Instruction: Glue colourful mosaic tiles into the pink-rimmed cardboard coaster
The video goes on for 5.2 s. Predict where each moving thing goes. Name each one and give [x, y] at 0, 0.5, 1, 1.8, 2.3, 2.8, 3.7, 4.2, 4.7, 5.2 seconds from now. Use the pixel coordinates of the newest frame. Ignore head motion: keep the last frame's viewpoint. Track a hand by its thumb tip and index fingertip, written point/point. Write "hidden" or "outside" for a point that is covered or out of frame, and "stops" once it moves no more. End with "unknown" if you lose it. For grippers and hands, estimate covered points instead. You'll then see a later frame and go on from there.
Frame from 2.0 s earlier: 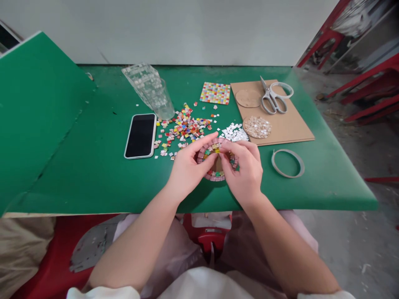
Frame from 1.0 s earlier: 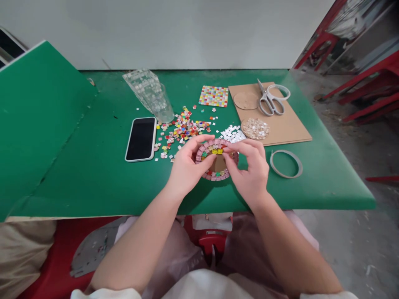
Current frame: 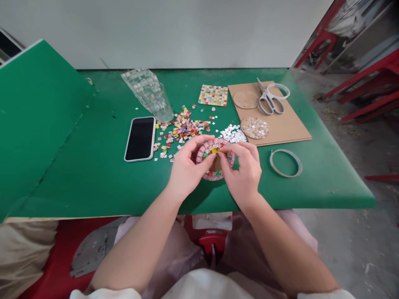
pink-rimmed cardboard mosaic coaster: [215, 160] [216, 159] [218, 159] [219, 172] stops
left hand: [216, 155]/[215, 139] [215, 153]/[212, 137] [216, 153]/[212, 137] [210, 166]/[210, 162] [210, 167]/[211, 170] [212, 165]/[211, 169] [178, 154]/[178, 156] [178, 152]/[178, 156] [202, 156]/[205, 154] [204, 149]/[205, 147]
right hand: [225, 153]/[221, 149] [227, 153]/[225, 149] [225, 152]/[229, 137] [228, 159]/[223, 152] [220, 162]/[211, 158] [219, 161]/[211, 158] [217, 162]/[211, 158] [216, 158]/[210, 157] [223, 148]/[217, 146] [260, 142]/[259, 140]

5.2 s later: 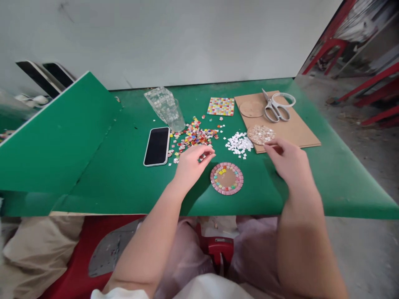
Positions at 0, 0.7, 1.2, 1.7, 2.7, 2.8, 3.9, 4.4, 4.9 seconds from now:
thin roll of double-sided tape: [292, 164] [292, 158] [244, 171] [240, 171] [271, 163] [283, 162] stops
small mosaic tile: [213, 153] [224, 154] [224, 163] [225, 168] [224, 154] [225, 156] [227, 160] stops
left hand: [214, 155]/[214, 153] [224, 157]/[225, 151] [228, 168]/[225, 156] [231, 175]/[231, 162] [225, 160]/[224, 151] [225, 160]/[226, 153] [228, 164]/[227, 155] [228, 166]/[231, 158] [227, 167]/[231, 159]
right hand: [266, 148]/[265, 146] [287, 157]/[283, 144] [251, 159]/[244, 156] [243, 166]/[239, 163] [255, 157]/[249, 155] [241, 160]/[233, 159] [233, 161]/[229, 160] stops

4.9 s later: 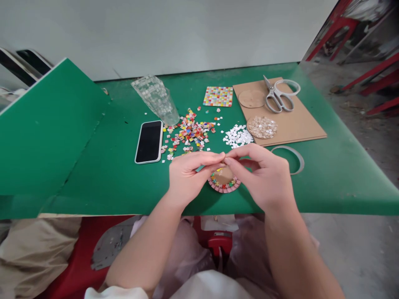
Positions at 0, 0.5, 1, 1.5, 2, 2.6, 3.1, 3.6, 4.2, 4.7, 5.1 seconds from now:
left hand: [223, 165]/[227, 157] [224, 163]/[222, 154] [225, 161]/[218, 151] [224, 162]/[218, 152] [223, 164]/[219, 156] [225, 166]/[218, 155] [224, 166]/[219, 157] [224, 164]/[217, 153] [226, 164]/[219, 154] [226, 167]/[222, 156] [226, 169]/[226, 160]
right hand: [229, 160]/[227, 161] [228, 157]/[225, 158] [228, 157]/[224, 156] [226, 158]/[222, 156] [226, 159]/[223, 159] [228, 159]/[225, 158] [228, 159]/[222, 159] [229, 158]/[224, 156] [231, 156]/[226, 157] [233, 165]/[230, 154] [233, 167]/[233, 152]

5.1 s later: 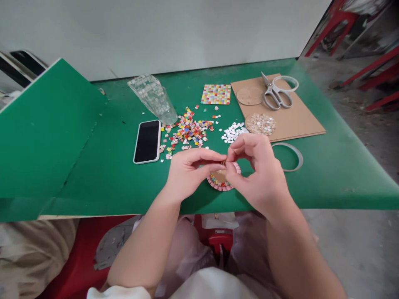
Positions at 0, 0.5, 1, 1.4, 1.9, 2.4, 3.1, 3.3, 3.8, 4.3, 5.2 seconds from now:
thin roll of double-sided tape: [287, 157] [287, 157] [287, 157] [287, 157] [287, 157] [287, 157] [287, 157] [287, 157] [281, 164] [216, 148] [215, 150]
small mosaic tile: [224, 162] [225, 166] [216, 160] [222, 162] [220, 162] [220, 161] [220, 162] [217, 157] [211, 154] [199, 145] [212, 147]
left hand: [224, 167]/[224, 158] [225, 173]/[225, 162] [219, 165]/[217, 156] [223, 166]/[223, 158] [222, 165]/[222, 159] [221, 165]/[222, 158] [221, 166]/[222, 158] [218, 163]/[220, 151] [215, 158]/[214, 150] [203, 150]/[200, 139] [215, 151]/[212, 143]
right hand: [231, 165]/[231, 149] [229, 170]/[236, 149] [282, 135]/[303, 115] [266, 129]/[263, 118] [263, 129]/[255, 123] [267, 130]/[257, 129] [269, 126]/[261, 127] [273, 132]/[268, 131] [280, 162]/[276, 157] [231, 131]/[222, 133] [223, 143]/[220, 144]

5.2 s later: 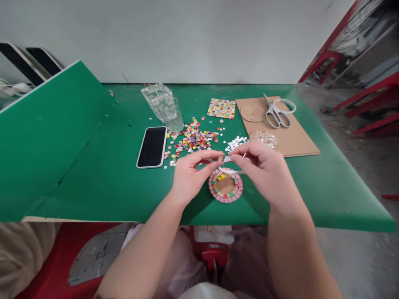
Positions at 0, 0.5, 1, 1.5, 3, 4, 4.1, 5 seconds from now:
thin roll of double-sided tape: [234, 164] [231, 164] [232, 163] [234, 162] [240, 163] hidden hidden [292, 186]
left hand: [224, 163]/[222, 155] [222, 162]/[220, 153] [223, 162]/[220, 154] [221, 161]/[221, 148] [202, 150]/[206, 154] [190, 140]/[188, 155] [189, 139]/[188, 155] [214, 151]/[210, 156]
right hand: [233, 157]/[230, 157] [228, 156]/[225, 156] [227, 158]/[223, 157] [228, 157]/[222, 156] [241, 151]/[234, 152] [294, 154]/[284, 145] [290, 154]/[280, 147] [248, 157]/[237, 152]

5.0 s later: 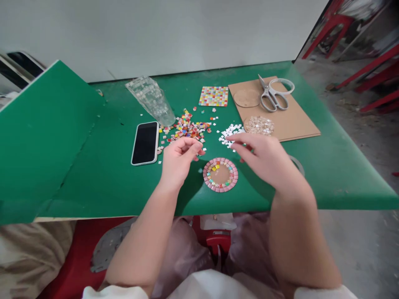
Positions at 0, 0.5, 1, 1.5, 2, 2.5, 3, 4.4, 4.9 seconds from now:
left hand: [201, 142]/[199, 147] [204, 143]/[208, 139] [206, 146]/[210, 138] [207, 148]/[207, 138] [208, 150]/[206, 140] [209, 150]/[208, 141] [210, 151]/[210, 141] [211, 152]/[209, 135] [210, 151]/[205, 134]
right hand: [237, 145]/[227, 141] [209, 153]/[201, 154] [212, 146]/[206, 148] [211, 147]/[206, 148] [211, 147]/[208, 149] [213, 147]/[208, 149] [214, 147]/[210, 149] [216, 147]/[213, 151] [216, 146]/[211, 147]

